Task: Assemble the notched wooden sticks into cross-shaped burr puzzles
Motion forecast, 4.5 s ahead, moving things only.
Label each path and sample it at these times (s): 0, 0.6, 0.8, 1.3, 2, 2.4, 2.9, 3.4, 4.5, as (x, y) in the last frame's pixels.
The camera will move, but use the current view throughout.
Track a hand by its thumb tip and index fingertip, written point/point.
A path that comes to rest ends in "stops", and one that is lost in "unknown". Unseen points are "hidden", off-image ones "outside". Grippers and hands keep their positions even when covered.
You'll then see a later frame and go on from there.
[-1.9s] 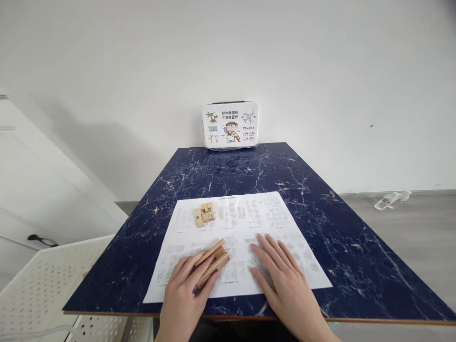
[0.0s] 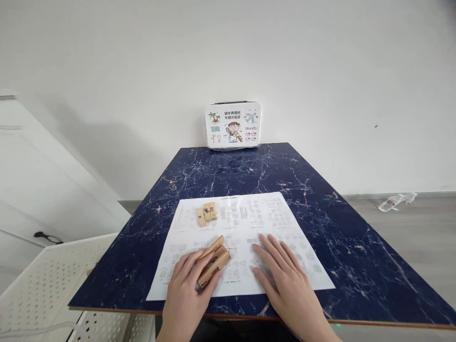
flat wooden slat with closed slot: (214, 268) (215, 269) (215, 269) (216, 269) (215, 272) (215, 271) (216, 271) (224, 253) (241, 226)
flat notched wooden slat marked 3: (211, 249) (212, 250) (212, 249) (213, 250) (215, 252) (215, 253) (218, 258) (223, 243) (241, 220)
left hand: (216, 270)/(215, 253) (216, 270)/(216, 254) (216, 270)/(217, 254) (217, 272)/(218, 255) (217, 272)/(219, 258) (216, 273)/(220, 259) (217, 274)/(219, 254) (226, 256)/(219, 234) (240, 230)/(239, 215)

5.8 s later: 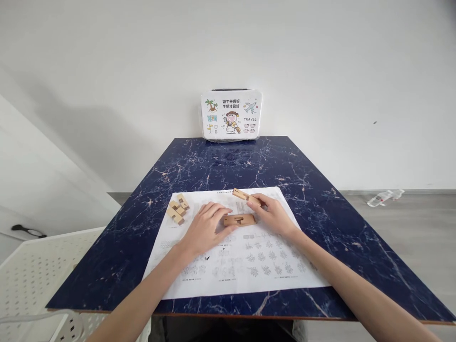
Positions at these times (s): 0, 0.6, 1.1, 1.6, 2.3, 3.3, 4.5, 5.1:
flat notched wooden slat marked 1: (237, 218) (237, 214) (228, 203) (232, 205) (232, 208) (235, 211) (219, 195) (221, 210)
flat notched wooden slat marked 3: (245, 197) (246, 196) (249, 193) (242, 198) (239, 206) (239, 208) (248, 202) (251, 211)
left hand: (236, 226)/(234, 214) (230, 217)/(230, 218) (225, 206)/(228, 210) (227, 208)/(229, 211) (230, 215)/(229, 215) (231, 219)/(230, 220) (215, 196)/(220, 199) (222, 200)/(222, 212)
right hand: (249, 201)/(248, 203) (253, 196)/(248, 204) (254, 194)/(251, 202) (249, 201)/(250, 211) (241, 214)/(243, 217) (242, 215)/(242, 218) (257, 192)/(260, 207) (250, 197)/(250, 214)

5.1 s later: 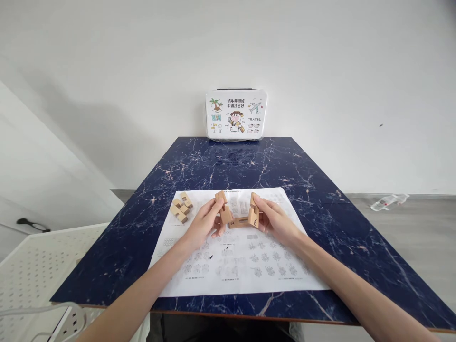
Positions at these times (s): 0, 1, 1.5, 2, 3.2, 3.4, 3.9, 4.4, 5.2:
flat notched wooden slat marked 1: (224, 209) (234, 211) (235, 211) (234, 211) (220, 200) (220, 200) (226, 201) stops
flat wooden slat with closed slot: (241, 222) hidden hidden hidden (244, 220) (245, 219) (249, 204) (250, 203) (245, 202)
flat notched wooden slat marked 3: (254, 211) (246, 216) (247, 215) (246, 215) (245, 247) stops
left hand: (226, 199)/(226, 211) (240, 213)/(246, 212) (239, 213)/(247, 218) (245, 221)/(245, 221) (219, 195)/(228, 203) (220, 196)/(220, 210) (225, 199)/(225, 214) (230, 204)/(234, 209) (233, 206)/(234, 202)
right hand: (254, 196)/(254, 213) (244, 209)/(248, 217) (245, 209)/(249, 218) (244, 209)/(246, 217) (242, 223)/(244, 219) (242, 220)/(248, 221) (252, 201)/(252, 212) (252, 202)/(247, 210) (251, 202)/(246, 206)

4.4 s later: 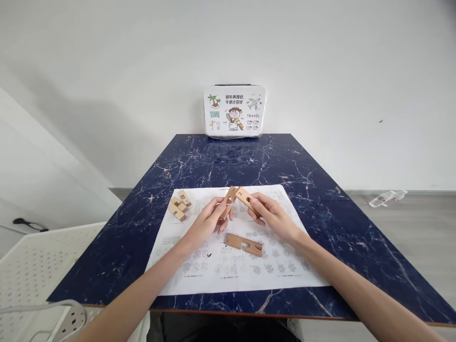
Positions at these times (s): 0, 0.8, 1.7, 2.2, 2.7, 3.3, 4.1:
flat notched wooden slat marked 1: (229, 201) (226, 200) (238, 204) (242, 214) hidden hidden (241, 219)
flat wooden slat with closed slot: (249, 200) (244, 199) (232, 215) (234, 209) (228, 200) (222, 194) (234, 199)
flat notched wooden slat marked 3: (244, 245) (244, 245) (244, 245) (244, 245) (244, 245) (244, 239) (243, 207)
left hand: (228, 201)/(233, 206) (231, 204)/(233, 200) (239, 213)/(235, 215) (236, 208)/(236, 215) (232, 202)/(232, 203) (220, 194)/(227, 194) (234, 212)/(238, 195)
right hand: (250, 199)/(246, 207) (250, 200)/(245, 204) (240, 213)/(233, 217) (242, 209)/(239, 213) (242, 215)/(238, 210) (236, 244)/(244, 243) (245, 206)/(245, 217)

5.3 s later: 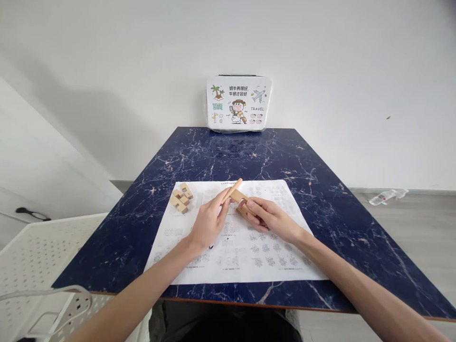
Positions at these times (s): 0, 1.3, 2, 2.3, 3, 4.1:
flat wooden slat with closed slot: (231, 192) (240, 198) (239, 198) (239, 199) (246, 206) (220, 194)
flat notched wooden slat marked 3: (243, 199) (240, 199) (239, 200) (238, 201) (250, 206) (228, 206)
left hand: (231, 202)/(234, 186) (237, 212)/(243, 190) (235, 210)/(241, 193) (236, 210)/(242, 195) (242, 219)/(242, 189) (216, 184)/(228, 200)
right hand: (247, 202)/(250, 217) (245, 203)/(246, 215) (243, 205)/(242, 216) (242, 206)/(244, 219) (251, 204)/(264, 220) (240, 218)/(245, 215)

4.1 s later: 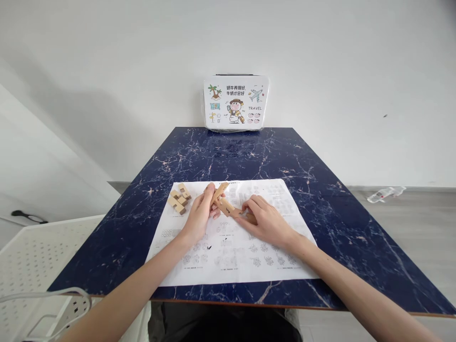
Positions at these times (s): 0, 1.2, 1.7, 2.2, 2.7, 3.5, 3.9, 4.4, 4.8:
flat notched wooden slat marked 1: (247, 215) (244, 205) (241, 211) (230, 219) (228, 218) (263, 178) (283, 180) stops
flat wooden slat with closed slot: (218, 194) (233, 217) (231, 219) (234, 224) (228, 223) (263, 178) (283, 180) stops
flat notched wooden slat marked 3: (225, 206) (236, 224) (234, 227) (234, 229) (227, 228) (263, 178) (284, 182) stops
bunch of short notched wooden sticks: (180, 199) (180, 199) (180, 199) (180, 199) (180, 199) (180, 199) (181, 198) (182, 197) (195, 203)
left hand: (214, 184)/(226, 200) (235, 199)/(233, 215) (236, 201)/(232, 218) (230, 198)/(233, 216) (230, 198)/(226, 212) (216, 188)/(220, 193) (193, 184)/(196, 187) (199, 205)/(187, 183) (207, 210)/(204, 191)
right hand: (238, 218)/(243, 215) (250, 202)/(244, 204) (247, 204)/(241, 206) (239, 215)/(239, 215) (237, 222)/(244, 220) (265, 184)/(266, 190) (274, 179)/(275, 187) (247, 197)/(252, 208) (244, 201)/(247, 210)

